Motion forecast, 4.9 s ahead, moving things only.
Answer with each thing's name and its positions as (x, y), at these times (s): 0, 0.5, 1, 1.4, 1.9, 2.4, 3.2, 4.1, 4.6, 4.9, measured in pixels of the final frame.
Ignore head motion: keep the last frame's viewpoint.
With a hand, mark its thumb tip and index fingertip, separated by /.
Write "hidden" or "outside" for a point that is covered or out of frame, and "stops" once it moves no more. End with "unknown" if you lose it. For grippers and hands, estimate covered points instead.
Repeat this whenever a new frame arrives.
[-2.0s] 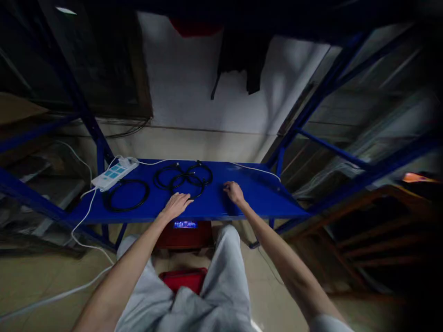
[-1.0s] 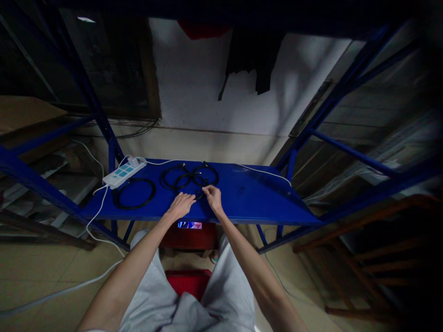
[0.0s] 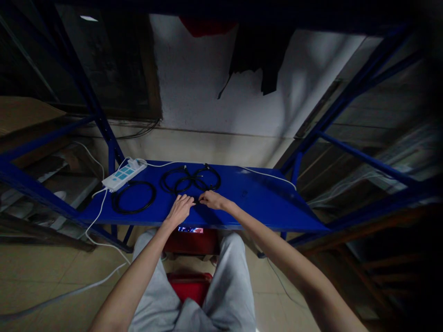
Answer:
right hand: (202, 203)/(199, 202) (197, 202)/(195, 200) (196, 201)/(194, 201) (196, 200)/(194, 199) (194, 201)/(190, 202) (192, 202)/(188, 202) (194, 205)/(190, 200) (191, 203)/(192, 203) stops

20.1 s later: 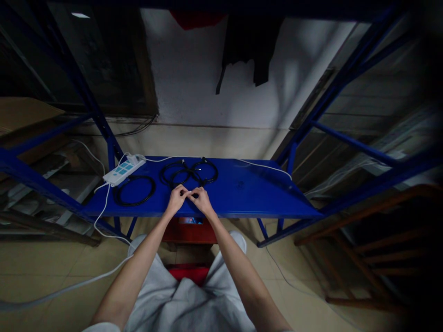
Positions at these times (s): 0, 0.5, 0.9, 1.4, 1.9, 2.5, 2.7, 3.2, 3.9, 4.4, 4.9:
coiled black cable: (187, 183) (187, 184) (187, 183) (187, 181) (186, 180) (187, 181) (186, 182) (189, 184) (205, 188) (192, 185) (190, 182)
left hand: (190, 190)/(189, 194) (189, 193)/(191, 193) (189, 192)/(189, 196) (188, 191)/(189, 195) (189, 191)/(190, 194) (189, 191)/(189, 194) (190, 192)/(190, 193) (193, 196)/(193, 194) (207, 200)/(206, 198) (197, 199)/(190, 200) (199, 199)/(200, 194)
right hand: (187, 195)/(189, 196) (191, 194)/(190, 196) (194, 193)/(191, 196) (192, 193)/(191, 194) (191, 193)/(190, 195) (188, 196)/(190, 196) (190, 194)/(190, 196) (201, 189)/(200, 190) (217, 187)/(224, 180) (211, 182)/(216, 170) (222, 193)/(218, 187)

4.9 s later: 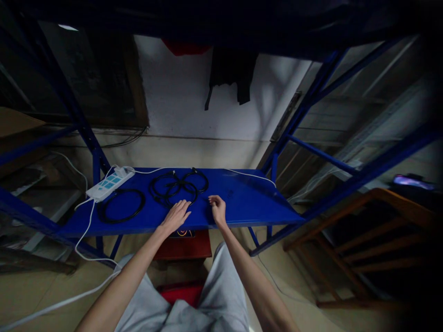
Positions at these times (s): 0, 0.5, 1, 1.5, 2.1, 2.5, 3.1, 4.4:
left hand: (191, 211)/(191, 205) (189, 207)/(187, 207) (185, 206)/(189, 206) (188, 206)/(185, 206) (182, 209)/(189, 204) (181, 208)/(187, 206) (184, 204)/(184, 207) (181, 206)/(184, 207)
right hand: (213, 203)/(209, 198) (237, 195)/(236, 193) (230, 197)/(231, 200) (225, 198)/(224, 200) (196, 199)/(195, 200) (189, 201)/(188, 203) (190, 199)/(188, 202) (183, 208)/(181, 199)

